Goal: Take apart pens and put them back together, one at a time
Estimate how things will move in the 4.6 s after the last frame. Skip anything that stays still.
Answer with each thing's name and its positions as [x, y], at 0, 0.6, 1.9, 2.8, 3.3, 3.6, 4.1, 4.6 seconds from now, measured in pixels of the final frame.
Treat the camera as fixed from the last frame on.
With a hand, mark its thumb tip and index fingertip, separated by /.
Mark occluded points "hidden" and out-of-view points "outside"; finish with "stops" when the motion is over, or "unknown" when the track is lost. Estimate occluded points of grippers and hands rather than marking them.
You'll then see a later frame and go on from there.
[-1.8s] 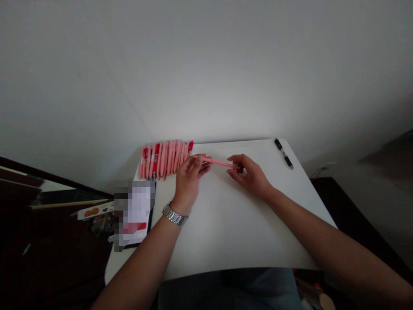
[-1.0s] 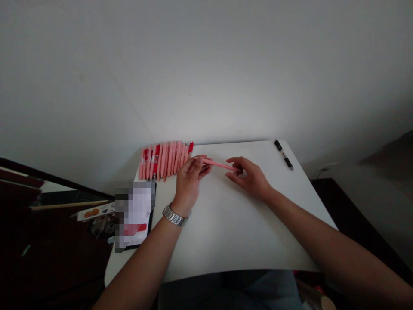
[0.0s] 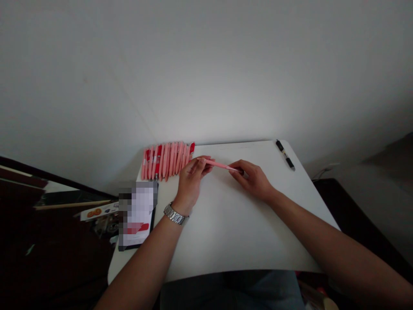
pink pen body with refill: [228, 168] [229, 168] [221, 166] [218, 164] [220, 166] [220, 164] [229, 168] [233, 168]
pink pen front barrel: [210, 162] [211, 163] [235, 161] [234, 160] [234, 161] [235, 155] [242, 157] [248, 152]
left hand: [205, 160]/[209, 159] [206, 160]/[210, 159] [217, 169]/[218, 168] [214, 167]/[214, 163] [218, 169]/[219, 168] [216, 168]/[217, 166] [225, 173]/[225, 172] [226, 175]/[227, 172]
right hand: [231, 172]/[229, 171] [232, 171]/[231, 172] [239, 163]/[237, 157] [240, 161]/[239, 158] [242, 159]/[239, 157] [241, 159]/[238, 159] [234, 167]/[233, 166] [240, 161]/[239, 164]

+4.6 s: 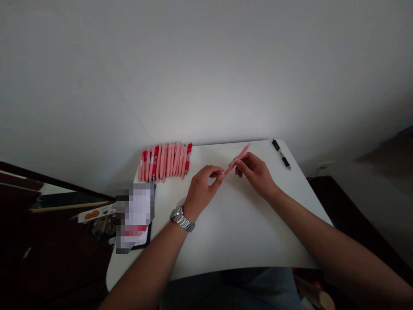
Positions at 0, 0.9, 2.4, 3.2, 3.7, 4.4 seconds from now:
pink pen body with refill: [230, 169] [269, 151] hidden hidden [285, 162] [285, 162]
pink pen front barrel: [243, 152] [264, 140] [272, 145] [274, 146] stops
left hand: [223, 175]/[224, 172] [222, 177]/[226, 172] [219, 176]/[222, 174] [219, 176]/[222, 174] [219, 176]/[222, 174] [202, 166]/[200, 156]
right hand: [236, 161]/[236, 164] [267, 149]/[269, 151] [273, 145]/[278, 145] [257, 151]/[256, 146] [230, 175]/[224, 163] [228, 178]/[221, 165]

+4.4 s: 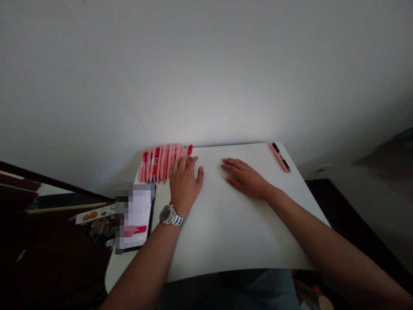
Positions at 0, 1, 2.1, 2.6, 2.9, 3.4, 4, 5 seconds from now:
red and clear pen: [189, 155] [203, 160] [220, 168] [225, 170] [227, 170] [226, 171] [222, 172] [221, 171]
left hand: [202, 168]/[200, 158] [196, 169]/[199, 163] [207, 164]/[209, 158] [210, 166]/[213, 162] [210, 167]/[213, 162] [210, 167]/[214, 162] [216, 170]/[219, 165] [215, 170]/[220, 166]
right hand: [227, 179]/[220, 167] [227, 180]/[220, 167] [228, 176]/[225, 177] [225, 175]/[221, 171] [225, 175]/[220, 173] [225, 174]/[220, 175] [222, 173]/[217, 173] [222, 176]/[217, 178]

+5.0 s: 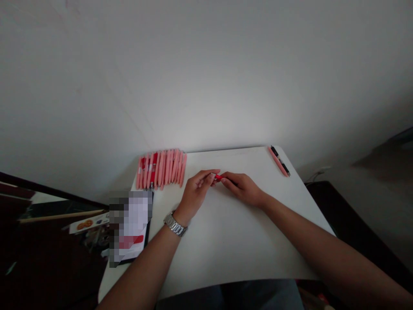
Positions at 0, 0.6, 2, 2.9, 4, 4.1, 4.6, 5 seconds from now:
right hand: [222, 181]/[217, 183] [223, 180]/[218, 186] [222, 180]/[216, 180] [224, 179]/[218, 176] [223, 180]/[222, 177] [223, 180]/[222, 177] [224, 178]/[221, 176] [224, 178]/[220, 173]

